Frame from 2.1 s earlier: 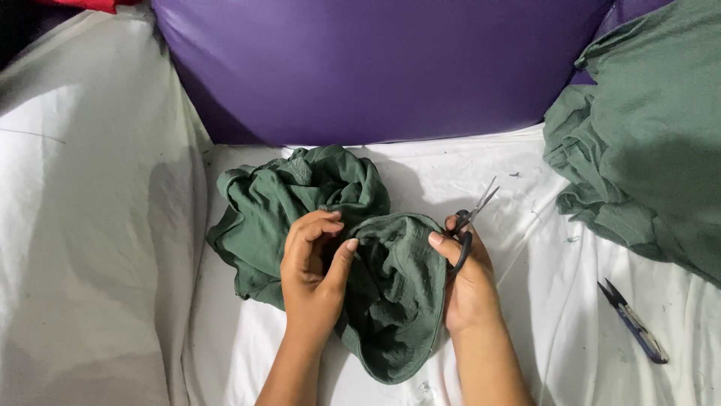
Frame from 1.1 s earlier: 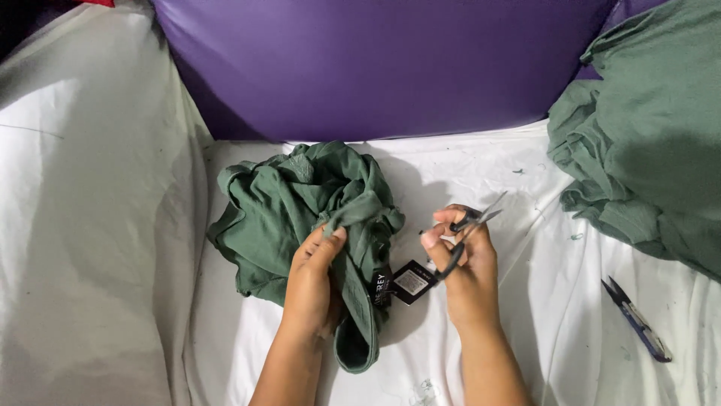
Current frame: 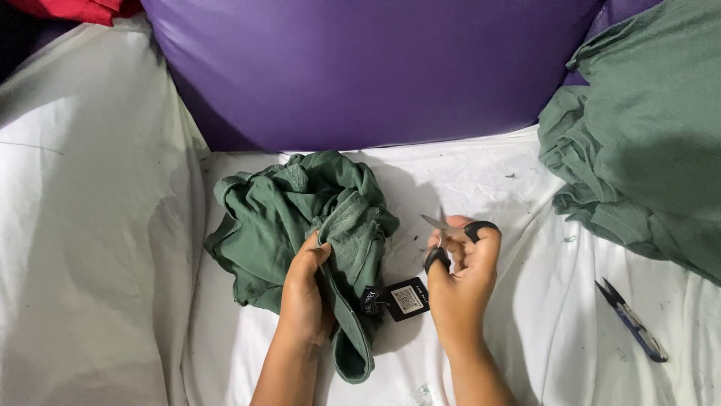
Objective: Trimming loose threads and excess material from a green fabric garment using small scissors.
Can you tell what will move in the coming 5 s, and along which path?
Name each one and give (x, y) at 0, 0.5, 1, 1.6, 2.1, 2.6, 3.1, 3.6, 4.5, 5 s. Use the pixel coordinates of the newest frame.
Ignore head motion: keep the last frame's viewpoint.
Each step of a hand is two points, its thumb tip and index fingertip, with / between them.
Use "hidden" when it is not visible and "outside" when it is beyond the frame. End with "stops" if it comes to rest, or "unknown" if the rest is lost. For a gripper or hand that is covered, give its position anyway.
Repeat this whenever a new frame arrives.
small black-handled scissors: (449, 235) (435, 238) (452, 240) (454, 245) (484, 245) (446, 238) (421, 242) (415, 243) (433, 244) (413, 255)
left hand: (328, 252)/(349, 229) (345, 241)/(354, 257) (339, 248)/(357, 239) (339, 244)/(360, 240) (356, 258)/(377, 259) (321, 255)/(334, 250) (378, 265)/(376, 242) (371, 262)/(355, 261) (343, 238)/(355, 232) (345, 247)/(372, 242)
right hand: (435, 250)/(458, 231) (407, 245)/(434, 228) (422, 235)/(448, 236) (425, 239)/(453, 238) (448, 232)/(478, 232) (410, 243)/(445, 201) (390, 249)/(413, 213) (396, 250)/(421, 236) (401, 248)/(413, 237) (387, 255)/(416, 250)

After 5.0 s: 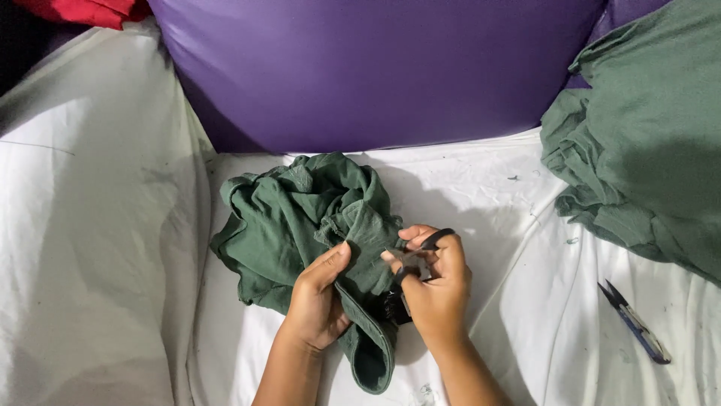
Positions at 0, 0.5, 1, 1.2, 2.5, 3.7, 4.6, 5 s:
small black-handled scissors: (415, 256) (464, 246) (414, 247) (431, 244) (512, 238) (436, 243) (407, 248) (395, 260)
left hand: (347, 248)/(373, 243) (345, 250)/(374, 244) (352, 267)/(369, 252) (372, 260)/(388, 236) (353, 271)/(374, 233) (354, 263)/(354, 251) (355, 247)/(340, 235) (349, 247)/(338, 229)
right hand: (389, 256)/(417, 251) (436, 238)/(460, 234) (389, 258)/(413, 238) (403, 250)/(435, 241) (487, 226)/(505, 232) (405, 250)/(426, 228) (398, 265)/(427, 251) (391, 277)/(419, 264)

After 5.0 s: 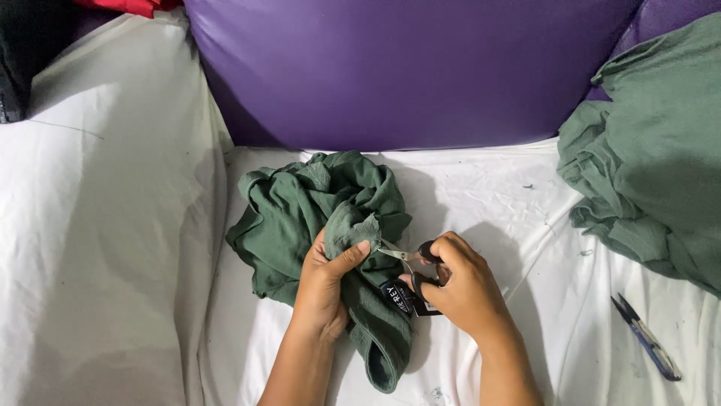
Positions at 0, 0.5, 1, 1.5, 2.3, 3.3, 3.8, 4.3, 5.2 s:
small black-handled scissors: (411, 261) (410, 260) (415, 259) (412, 258) (411, 261) (531, 301) (476, 275) (446, 262) (478, 251)
left hand: (369, 245)/(357, 227) (368, 247)/(355, 225) (369, 245)/(357, 224) (367, 245)/(358, 226) (369, 246)/(357, 227) (366, 240)/(364, 224) (365, 236)/(371, 228) (368, 246)/(392, 240) (394, 259)/(395, 250)
right hand: (406, 277)/(436, 266) (403, 276)/(432, 272) (406, 271)/(438, 272) (402, 278)/(434, 261) (404, 277)/(441, 271) (439, 342)/(430, 296) unknown

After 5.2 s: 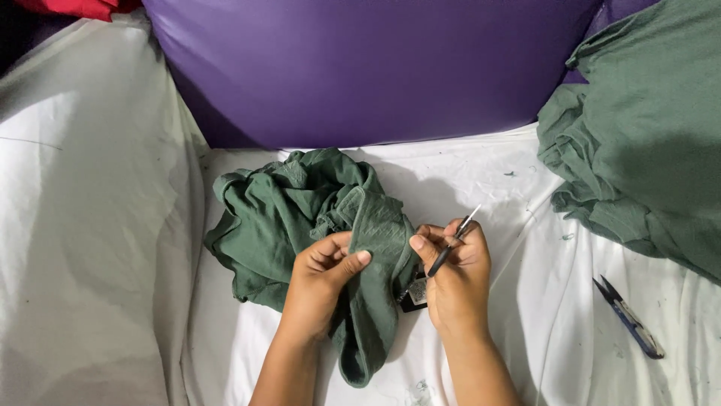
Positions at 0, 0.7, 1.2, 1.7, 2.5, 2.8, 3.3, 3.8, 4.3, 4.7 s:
small black-handled scissors: (453, 241) (444, 242) (445, 249) (424, 260) (412, 266) (490, 235) (432, 246) (447, 246) (462, 239) (468, 238)
left hand: (368, 254)/(370, 244) (375, 264)/(380, 247) (347, 243)/(355, 232) (345, 243)/(356, 238) (320, 230)/(345, 220) (321, 234)/(344, 222) (351, 258)/(376, 234) (347, 243)/(369, 231) (370, 265)/(367, 267) (386, 298)/(387, 256)
right hand: (416, 242)/(445, 235) (410, 242)/(435, 238) (406, 253)/(434, 244) (392, 265)/(420, 248) (391, 277)/(404, 261) (460, 227)/(483, 228) (401, 254)/(427, 241) (411, 249)/(435, 243) (426, 239)/(453, 236) (432, 235)/(461, 235)

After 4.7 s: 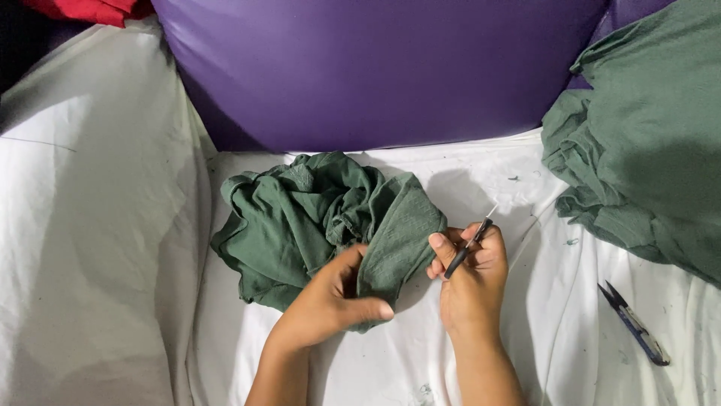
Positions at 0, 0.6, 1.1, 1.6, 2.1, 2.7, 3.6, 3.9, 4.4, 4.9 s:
crumpled green garment with black tag: (324, 233) (320, 230) (315, 230) (313, 231) (315, 230) (312, 227) stops
small black-handled scissors: (472, 241) (450, 236) (402, 267) (451, 262) (403, 267) (439, 247) (388, 261) (390, 264) (394, 258) (388, 263)
left hand: (390, 301)/(391, 259) (347, 244)/(358, 240) (337, 237)/(353, 239) (333, 236)/(349, 231) (345, 245)/(344, 218) (350, 259)/(330, 235) (343, 256)/(326, 225) stops
right hand: (436, 238)/(465, 238) (421, 249)/(436, 214) (385, 281)/(396, 259) (426, 259)/(440, 248) (387, 276)/(406, 260) (405, 266)/(436, 208) (390, 282)/(414, 257) (388, 280)/(412, 257) (392, 272)/(418, 268) (385, 284)/(413, 263)

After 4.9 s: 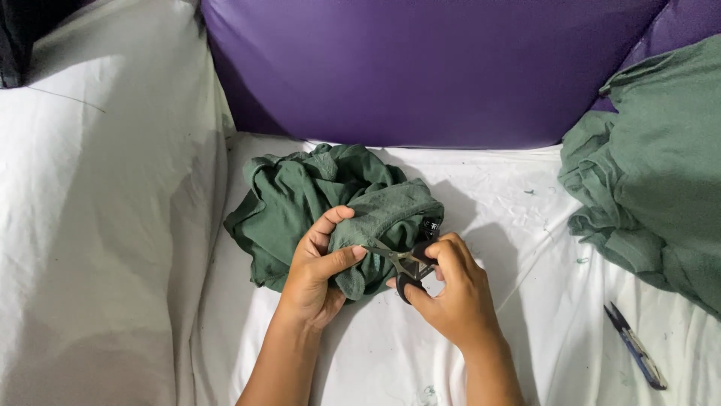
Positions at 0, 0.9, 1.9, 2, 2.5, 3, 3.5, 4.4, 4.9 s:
small black-handled scissors: (404, 262) (421, 260) (481, 243) (478, 244) (451, 248) (432, 274) (461, 250) (508, 252) (492, 244)
left hand: (363, 249)/(351, 215) (394, 265)/(383, 220) (376, 248)/(369, 260) (366, 244)/(363, 263) (369, 244)/(379, 244) (393, 256)/(402, 257) (422, 277)/(426, 259) (375, 266)/(379, 255) (368, 239)/(347, 239)
right hand: (399, 282)/(430, 264) (401, 269)/(425, 257) (444, 253)/(464, 247) (444, 253)/(464, 246) (427, 256)/(448, 247) (414, 265)/(441, 260) (427, 260)/(453, 244) (477, 266)/(507, 243) (465, 248)/(488, 242)

